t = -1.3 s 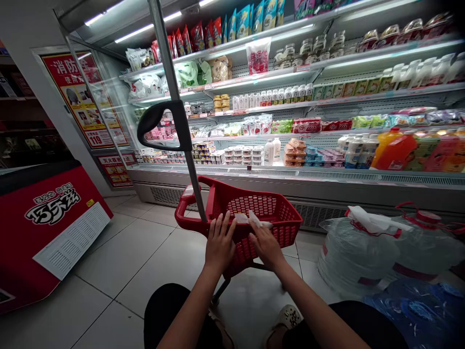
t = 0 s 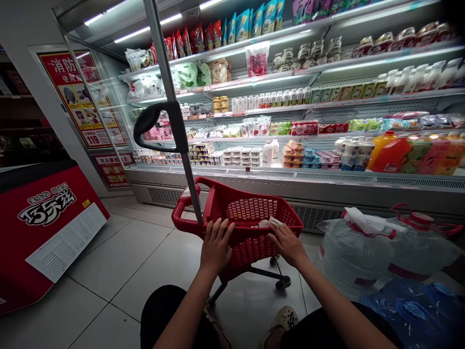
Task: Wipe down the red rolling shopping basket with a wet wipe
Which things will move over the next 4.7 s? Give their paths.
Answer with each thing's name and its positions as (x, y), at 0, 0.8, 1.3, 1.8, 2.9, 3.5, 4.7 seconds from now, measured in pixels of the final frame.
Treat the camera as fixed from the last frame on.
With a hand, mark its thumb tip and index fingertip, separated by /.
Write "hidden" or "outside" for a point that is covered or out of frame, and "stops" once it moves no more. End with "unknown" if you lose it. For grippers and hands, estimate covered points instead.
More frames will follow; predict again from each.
red rolling shopping basket: (246, 225) (245, 224) (246, 224) (244, 224) (240, 223) (243, 214) (239, 222)
white wet wipe: (270, 223) (269, 224) (251, 224) (238, 221) (269, 227) (263, 230) (279, 237)
left hand: (228, 243)/(235, 224) (229, 242)/(235, 224) (228, 241)/(234, 223) (229, 241)/(235, 223) (218, 237)/(223, 219) (240, 242)/(242, 218) (242, 246)/(233, 225)
right hand: (268, 235)/(267, 221) (273, 230)/(278, 215) (257, 233)/(257, 216) (237, 245)/(237, 223) (267, 242)/(268, 225) (253, 255)/(258, 230) (281, 260)/(278, 238)

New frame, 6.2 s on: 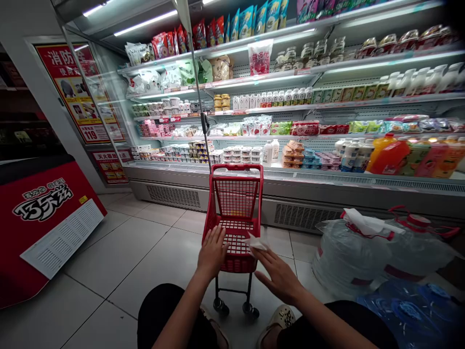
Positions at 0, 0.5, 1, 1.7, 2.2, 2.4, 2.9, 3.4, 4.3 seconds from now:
red rolling shopping basket: (235, 223) (231, 220) (232, 219) (240, 220) (246, 223) (247, 224) (245, 223) (245, 223) (245, 219)
white wet wipe: (256, 243) (251, 226) (242, 239) (259, 216) (257, 224) (285, 210) (260, 222) (263, 221) (250, 227)
left hand: (228, 243)/(227, 228) (247, 266)/(239, 239) (230, 257)/(226, 235) (218, 246)/(215, 229) (240, 252)/(235, 230) (234, 252)/(232, 230) (233, 252)/(231, 231) (234, 253)/(232, 231) (243, 258)/(236, 232)
right hand: (255, 271)/(252, 246) (256, 236)/(247, 227) (242, 256)/(234, 245) (262, 229)/(255, 217) (262, 241)/(255, 224) (283, 227)/(279, 210) (263, 235)/(257, 220) (262, 235)/(260, 220) (254, 240)/(249, 226)

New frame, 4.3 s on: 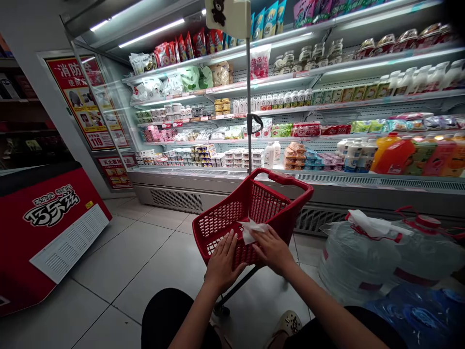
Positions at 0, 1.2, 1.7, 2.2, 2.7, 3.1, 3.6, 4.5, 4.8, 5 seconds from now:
white wet wipe: (252, 230) (241, 242) (271, 226) (263, 244) (266, 250) (270, 248) (292, 238) (286, 242) (288, 239) (270, 234)
left hand: (246, 262)/(238, 235) (236, 262)/(231, 237) (237, 259)/(239, 237) (244, 251)/(244, 231) (248, 263)/(250, 239) (252, 264)/(252, 237) (244, 255)/(257, 237) (248, 246)/(256, 225) (247, 247)/(252, 224) (252, 251)/(254, 225)
right hand: (256, 243)/(252, 229) (241, 264)/(237, 242) (269, 243)/(270, 226) (262, 269)/(261, 245) (251, 285)/(250, 254) (257, 276)/(261, 248) (286, 260)/(288, 238) (279, 265)/(283, 241) (273, 259)/(282, 237) (253, 259)/(260, 234)

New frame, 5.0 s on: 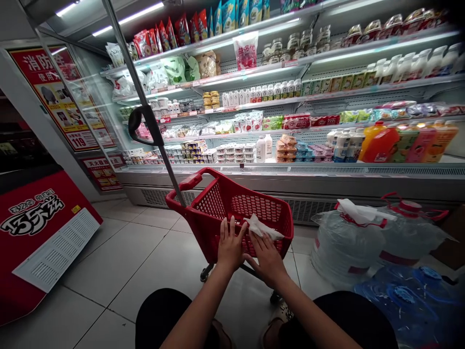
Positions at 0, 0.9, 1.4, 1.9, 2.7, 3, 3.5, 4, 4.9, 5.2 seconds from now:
red rolling shopping basket: (235, 217) (240, 220) (241, 221) (243, 220) (248, 222) (247, 221) (249, 222) (248, 222) (246, 222) (244, 221)
white wet wipe: (262, 229) (280, 223) (252, 220) (279, 217) (280, 216) (235, 215) (263, 217) (259, 216) (275, 215) (264, 218)
left hand: (244, 247)/(246, 222) (234, 241)/(238, 220) (237, 244)/(238, 222) (238, 243)/(240, 217) (229, 237)/(234, 216) (232, 235)/(234, 212) (233, 238)/(237, 213) (232, 239)/(237, 213) (225, 237)/(232, 216) (225, 237)/(229, 217)
right hand: (245, 255)/(251, 230) (277, 241)/(277, 223) (250, 247)/(251, 225) (274, 245)/(279, 224) (280, 236)/(278, 220) (238, 237)/(236, 220) (264, 233)/(258, 220) (265, 235)/(259, 220) (277, 231)/(272, 219) (263, 237)/(263, 222)

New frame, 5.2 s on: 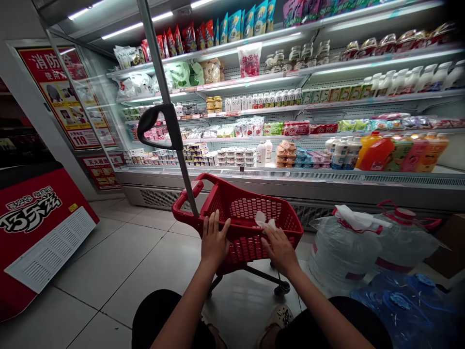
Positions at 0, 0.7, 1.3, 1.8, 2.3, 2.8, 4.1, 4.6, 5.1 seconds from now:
red rolling shopping basket: (244, 223) (240, 220) (238, 218) (231, 219) (227, 218) (227, 220) (239, 232) (238, 233) (233, 228)
white wet wipe: (264, 221) (259, 222) (283, 230) (267, 237) (254, 237) (267, 224) (262, 257) (262, 228) (251, 255)
left hand: (226, 239)/(230, 219) (243, 248)/(247, 223) (243, 243)/(245, 221) (249, 246)/(244, 227) (243, 245)/(228, 223) (233, 248)/(223, 224) (219, 248)/(216, 229) (249, 271)/(245, 247) (240, 266)/(241, 243)
right hand: (263, 240)/(263, 226) (259, 244)/(259, 228) (281, 243)/(279, 231) (275, 258)/(267, 242) (262, 258)/(254, 242) (273, 241)/(266, 228) (279, 287)/(265, 266) (275, 248)/(263, 235) (270, 271)/(254, 260)

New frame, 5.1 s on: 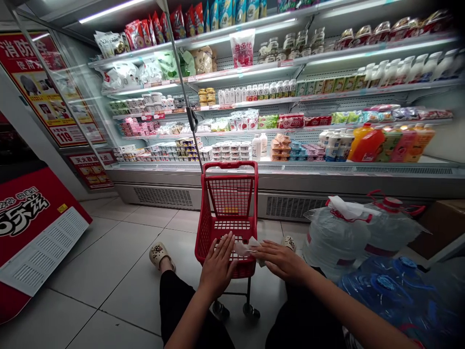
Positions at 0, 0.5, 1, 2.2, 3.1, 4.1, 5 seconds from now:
red rolling shopping basket: (229, 223) (230, 222) (233, 222) (230, 227) (229, 219) (234, 211) (233, 207)
white wet wipe: (247, 248) (250, 226) (255, 220) (251, 260) (244, 236) (259, 226) (262, 227)
left hand: (237, 259)/(237, 238) (242, 260)/(240, 238) (248, 262)/(247, 240) (238, 252)/(228, 231) (239, 238)/(233, 219) (243, 242)/(238, 222) (249, 247)/(245, 223)
right hand: (266, 263)/(250, 253) (264, 243)/(251, 233) (264, 235)/(254, 225) (267, 294)/(250, 271) (251, 260)/(244, 242) (256, 254)/(258, 233) (259, 247)/(257, 230)

